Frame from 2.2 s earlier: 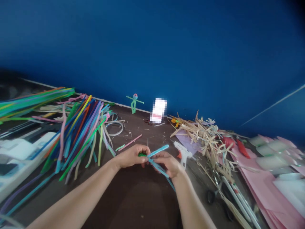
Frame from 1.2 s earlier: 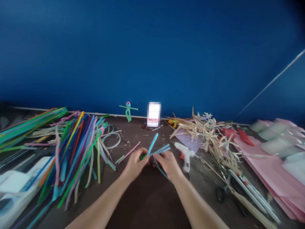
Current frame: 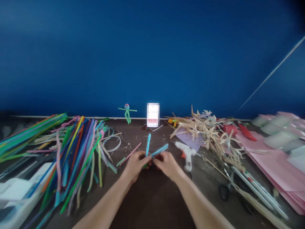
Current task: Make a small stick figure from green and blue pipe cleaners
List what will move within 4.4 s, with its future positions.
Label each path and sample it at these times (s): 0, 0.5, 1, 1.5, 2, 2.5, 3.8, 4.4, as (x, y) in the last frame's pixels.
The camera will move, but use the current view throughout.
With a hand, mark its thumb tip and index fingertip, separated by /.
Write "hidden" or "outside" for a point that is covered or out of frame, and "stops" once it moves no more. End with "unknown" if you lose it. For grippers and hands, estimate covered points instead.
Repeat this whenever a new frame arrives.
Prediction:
blue and green pipe cleaner figure: (149, 157) (148, 155) (148, 156) (153, 166) (149, 155) (148, 156) (151, 166) (148, 157)
left hand: (153, 157)/(152, 156) (150, 154)/(149, 155) (151, 157)/(150, 159) (155, 171)/(154, 172) (151, 155)/(150, 156) (150, 156)/(148, 158) (153, 170)/(150, 167) (151, 158)/(150, 159)
right hand: (154, 160)/(153, 162) (155, 160)/(154, 160) (156, 159)/(153, 159) (159, 164)/(155, 164) (155, 160)/(153, 165) (156, 159)/(153, 161) (157, 165)/(156, 168) (154, 160)/(153, 165)

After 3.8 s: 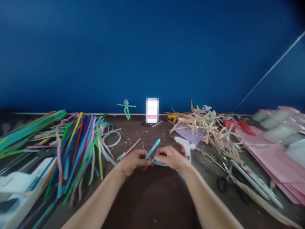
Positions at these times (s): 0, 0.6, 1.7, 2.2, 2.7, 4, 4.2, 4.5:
blue and green pipe cleaner figure: (151, 160) (148, 151) (149, 159) (146, 150) (145, 149) (145, 149) (146, 150) (148, 156)
left hand: (152, 163)/(150, 161) (151, 152)/(149, 153) (150, 162)/(150, 161) (147, 150)/(146, 150) (147, 150)/(146, 151) (147, 149)/(145, 152) (147, 152)/(146, 154) (147, 160)/(146, 160)
right hand: (156, 158)/(155, 162) (154, 155)/(153, 159) (153, 159)/(152, 161) (152, 157)/(149, 159) (154, 153)/(150, 153) (152, 157)/(150, 161) (155, 153)/(152, 154) (155, 155)/(153, 157)

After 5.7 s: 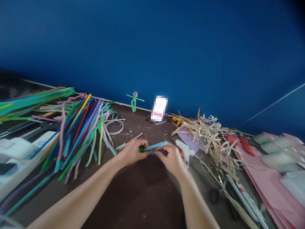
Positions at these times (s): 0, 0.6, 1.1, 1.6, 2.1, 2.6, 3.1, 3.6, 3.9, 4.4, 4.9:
blue and green pipe cleaner figure: (149, 149) (150, 150) (152, 150) (152, 152) (152, 151) (152, 152) (154, 152) (149, 143) (150, 146) (154, 153) (150, 146)
left hand: (147, 152)/(145, 154) (150, 152)/(149, 151) (151, 149)/(156, 147) (151, 158)/(153, 156) (152, 155)/(154, 153) (151, 155)/(152, 154) (154, 156)/(154, 157) (150, 144)/(152, 146) (150, 148)/(151, 150) (155, 156)/(155, 157) (150, 146)/(152, 147)
right hand: (157, 151)/(156, 151) (156, 153)/(154, 158) (155, 155)/(155, 159) (155, 158)/(155, 163) (155, 155)/(153, 158) (155, 156)/(153, 157) (157, 152)/(158, 153) (151, 155)/(150, 153) (157, 152)/(154, 152) (159, 153)/(158, 158) (151, 158)/(152, 162)

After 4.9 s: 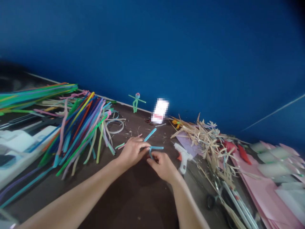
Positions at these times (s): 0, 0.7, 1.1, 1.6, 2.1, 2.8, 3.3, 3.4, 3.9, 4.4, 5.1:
blue and green pipe cleaner figure: (150, 147) (151, 149) (151, 147) (150, 147) (154, 157) (150, 145) (149, 146) (148, 146) (150, 148) (151, 147) (155, 147)
left hand: (149, 148)/(151, 148) (152, 150)/(154, 151) (151, 148)/(154, 148) (149, 148)/(151, 148) (154, 161)/(155, 162) (150, 147)/(152, 145) (151, 148)/(153, 146) (152, 149)/(153, 148) (153, 149)/(153, 147) (155, 149)/(156, 146) (158, 150)/(158, 149)
right hand: (149, 160)/(150, 164) (156, 153)/(156, 158) (154, 153)/(152, 158) (150, 160)/(151, 163) (160, 155)/(161, 160) (151, 158)/(150, 161) (154, 150)/(152, 146) (154, 149)/(151, 147) (156, 147)/(154, 150) (156, 148)/(154, 149) (165, 143)/(159, 142)

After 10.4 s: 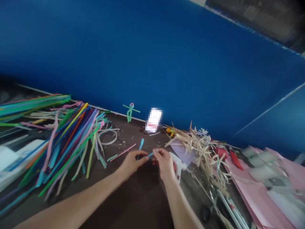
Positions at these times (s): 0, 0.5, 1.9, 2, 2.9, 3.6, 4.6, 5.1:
left hand: (150, 158)/(150, 155) (144, 148)/(145, 140) (152, 152)/(154, 157) (152, 153)/(153, 158) (150, 155)/(151, 158) (149, 155)/(150, 159) (149, 154)/(151, 155) (149, 157)/(149, 153)
right hand: (154, 150)/(154, 152) (157, 150)/(157, 149) (155, 152)/(154, 151) (155, 152)/(154, 152) (154, 154)/(153, 153) (155, 157)/(151, 157) (157, 152)/(154, 150) (152, 153)/(150, 155)

